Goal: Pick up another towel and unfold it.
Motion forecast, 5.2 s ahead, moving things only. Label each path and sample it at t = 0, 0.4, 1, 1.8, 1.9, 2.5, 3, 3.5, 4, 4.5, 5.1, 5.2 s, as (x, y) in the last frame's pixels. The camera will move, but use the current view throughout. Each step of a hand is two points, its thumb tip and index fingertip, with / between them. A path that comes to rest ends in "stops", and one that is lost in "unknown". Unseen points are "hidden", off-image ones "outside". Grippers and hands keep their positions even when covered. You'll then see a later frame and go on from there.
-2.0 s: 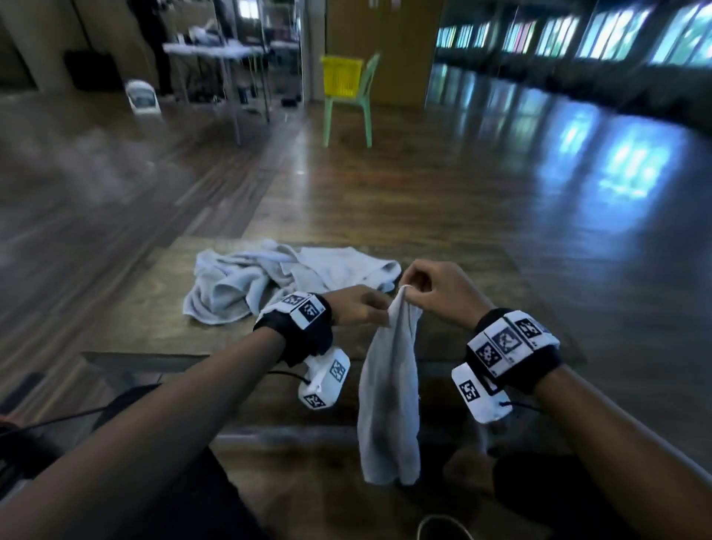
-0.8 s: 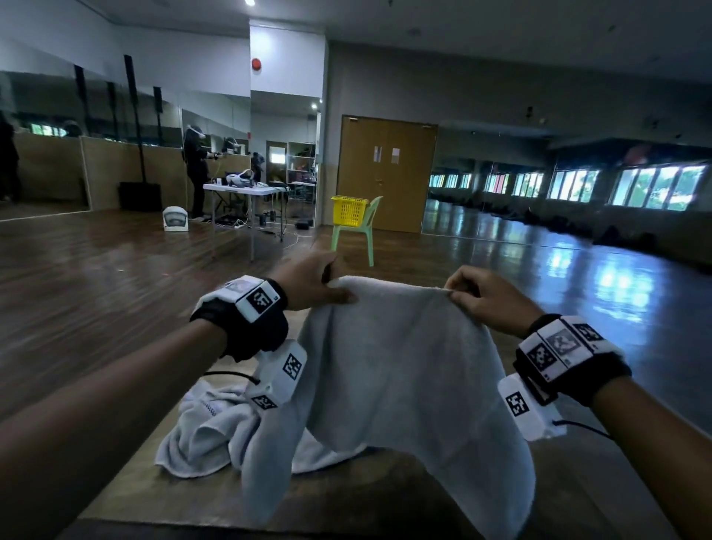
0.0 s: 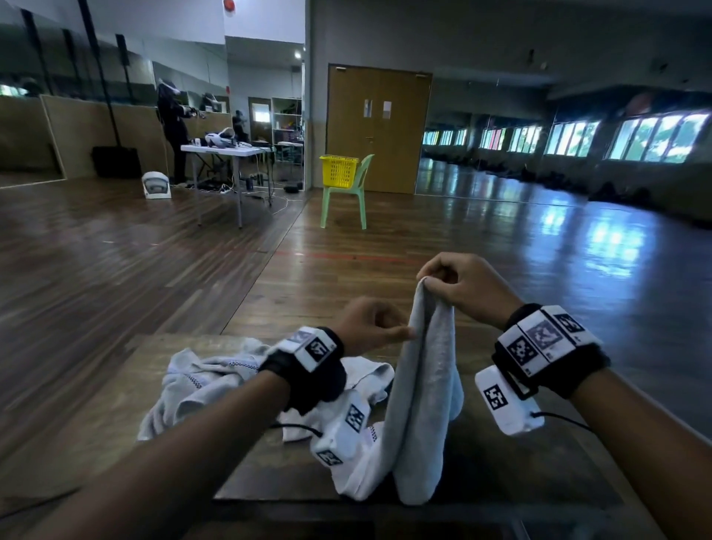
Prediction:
light grey towel with checkered stripe: (421, 395) (432, 402) (416, 404) (401, 437) (405, 442) (415, 423) (426, 439) (404, 410) (415, 337) (399, 214) (362, 310) (359, 331)
left hand: (417, 332)/(405, 331) (423, 330)/(401, 325) (386, 331)/(352, 326) (413, 288)/(404, 288) (414, 291)/(401, 287) (406, 294)/(398, 297) (429, 317)/(399, 325) (334, 340)/(304, 348) (244, 96)/(239, 116) outside (272, 171)/(258, 170) (270, 198)/(257, 201)
right hand: (426, 279)/(419, 280) (455, 283)/(447, 284) (472, 285)/(465, 286) (411, 319)/(406, 318) (421, 310)/(420, 318) (437, 317)/(434, 324) (442, 314)/(440, 311) (485, 254)/(483, 261) (662, 87)/(679, 76) outside (468, 181)/(475, 182) (457, 203)/(461, 203)

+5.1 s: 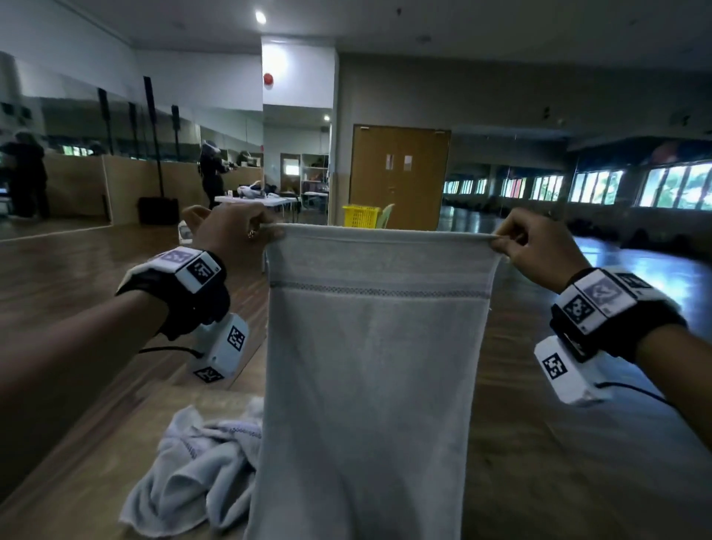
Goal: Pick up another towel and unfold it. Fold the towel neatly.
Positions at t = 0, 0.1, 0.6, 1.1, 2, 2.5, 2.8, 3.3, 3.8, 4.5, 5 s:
light grey towel with checkered stripe: (373, 384) (370, 408) (349, 529) (358, 510) (363, 509) (361, 510) (359, 516) (360, 494) (386, 498) (357, 507) (359, 517)
left hand: (282, 230)/(268, 230) (279, 257)/(266, 259) outside (275, 511)/(278, 512) outside outside outside (267, 509)/(263, 504) (251, 374)/(250, 365) (267, 476)/(266, 472) (269, 539)/(268, 533)
right hand: (491, 241)/(499, 243) (481, 264)/(485, 264) outside (438, 517)/(437, 522) outside outside outside outside/(486, 526) (532, 388)/(528, 379) (470, 490)/(463, 480) outside

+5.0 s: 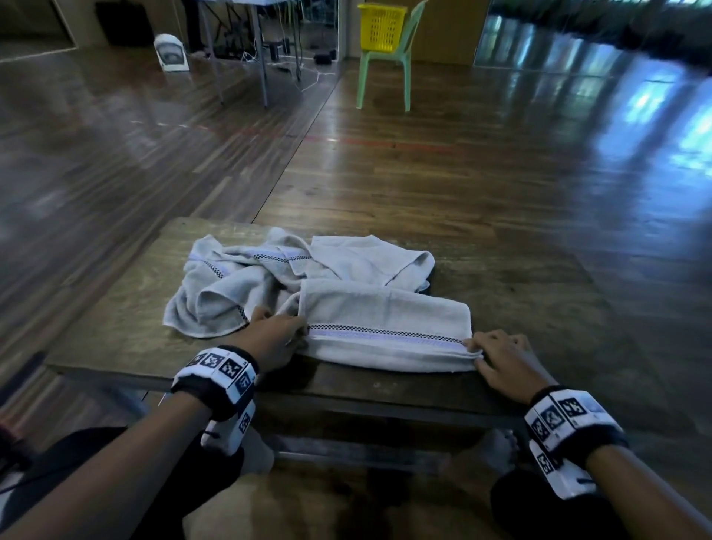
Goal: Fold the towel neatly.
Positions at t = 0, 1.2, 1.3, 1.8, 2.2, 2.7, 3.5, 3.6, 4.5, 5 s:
light grey towel with checkered stripe: (385, 327) (383, 342) (385, 350) (384, 352) (383, 353) (383, 359) (392, 372) (393, 372) (393, 373) (374, 354)
left hand: (302, 341)/(301, 336) (289, 376)/(291, 373) (289, 376)/(291, 373) (288, 373)/(287, 371) (288, 381)/(289, 376) (276, 400)/(283, 388) (306, 313)/(302, 317) (310, 313)/(307, 313) (343, 348)/(337, 317) (372, 357)/(355, 350)
right hand: (474, 357)/(465, 351) (483, 391)/(478, 385) (481, 395)/(477, 388) (488, 398)/(485, 391) (490, 409)/(485, 397) (488, 421)/(481, 403) (484, 330)/(479, 335) (482, 330)/(481, 337) (442, 361)/(449, 332) (441, 361)/(442, 351)

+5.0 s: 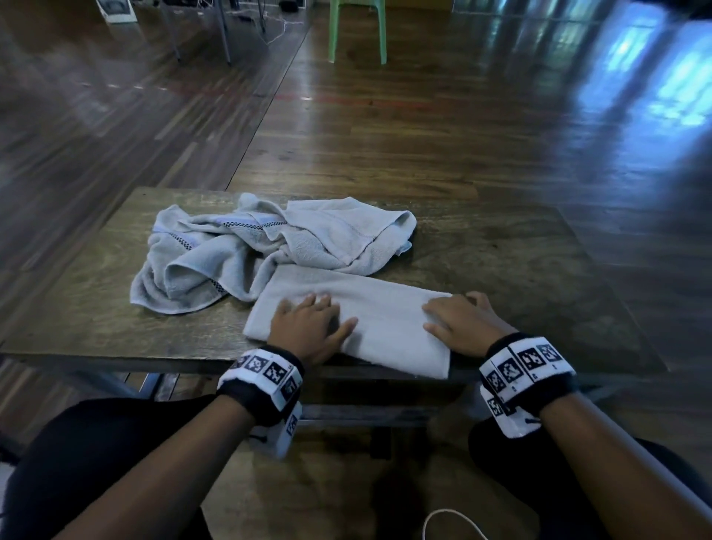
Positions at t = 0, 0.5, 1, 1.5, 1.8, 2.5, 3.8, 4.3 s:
light grey towel with checkered stripe: (358, 318) (348, 312) (368, 323) (360, 326) (345, 328) (331, 333) (401, 322) (403, 344)
left hand: (355, 321)/(339, 316) (431, 394)/(424, 366) (461, 373)/(453, 363) (404, 358)/(389, 354) (331, 345)/(324, 357) (283, 346)/(276, 356) (363, 266)/(355, 250) (365, 295)/(364, 290)
right hand: (426, 321)/(426, 311) (443, 292)/(439, 287) (464, 283)/(466, 280) (454, 282)/(435, 269) (377, 264)/(372, 258) (309, 278)/(314, 280) (450, 283)/(444, 281) (433, 306)/(433, 295)

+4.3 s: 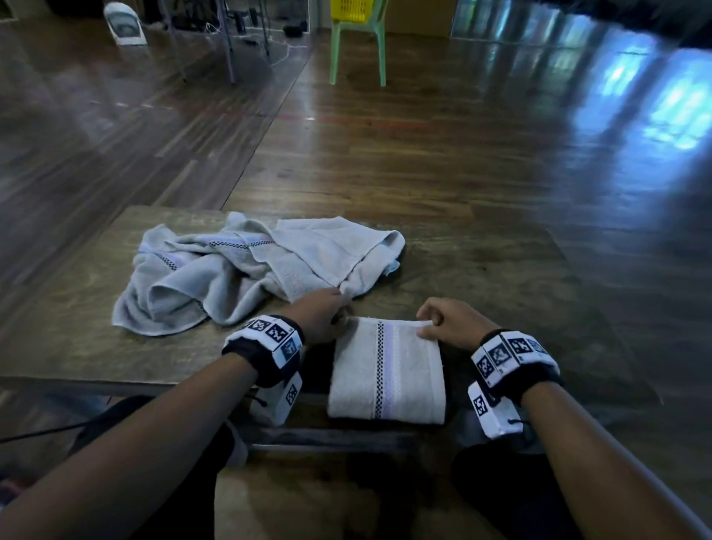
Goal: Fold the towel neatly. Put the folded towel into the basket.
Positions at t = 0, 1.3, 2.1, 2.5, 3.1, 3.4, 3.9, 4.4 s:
light grey towel with checkered stripe: (387, 370) (388, 366) (392, 365) (390, 363) (388, 365) (390, 367) (388, 423) (118, 505)
left hand: (349, 318)/(349, 313) (355, 312)/(355, 311) (384, 352)/(373, 316) (363, 336)/(354, 305) (348, 346)/(332, 360) (349, 346)/(334, 362) (332, 384)/(332, 378) (41, 374)/(48, 339)
right hand: (418, 331)/(419, 319) (425, 318)/(426, 317) (404, 343)/(418, 313) (423, 335)/(429, 309) (421, 350)/(429, 358) (425, 352)/(422, 361) (449, 385)/(438, 393) (305, 285)/(292, 296)

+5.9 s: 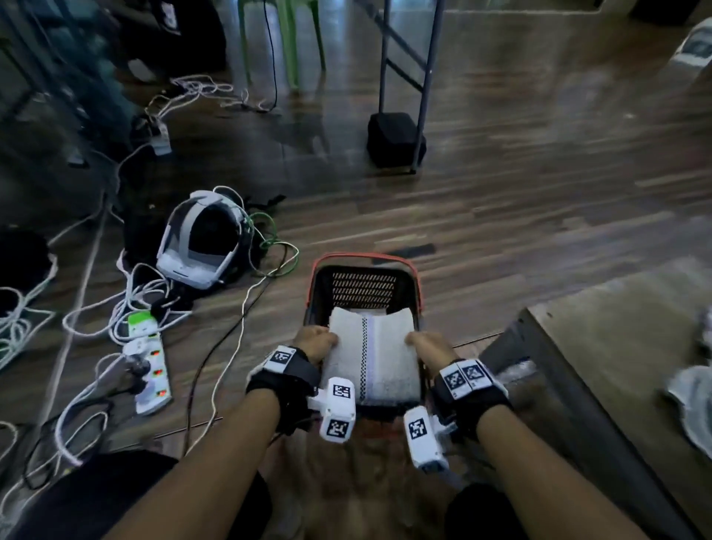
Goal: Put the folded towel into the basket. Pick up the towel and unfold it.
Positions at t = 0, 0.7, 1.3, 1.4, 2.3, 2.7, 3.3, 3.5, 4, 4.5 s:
light grey towel with checkered stripe: (372, 356) (360, 324) (359, 324) (359, 328) (366, 325) stops
left hand: (336, 344)/(340, 352) (337, 318)/(337, 314) (351, 321)/(345, 304) (351, 324)/(345, 307) (413, 243)/(398, 241) outside unknown
right hand: (403, 340)/(399, 349) (381, 315)/(380, 321) (368, 320)/(374, 302) (366, 323)/(375, 306) (500, 265)/(520, 292) outside unknown

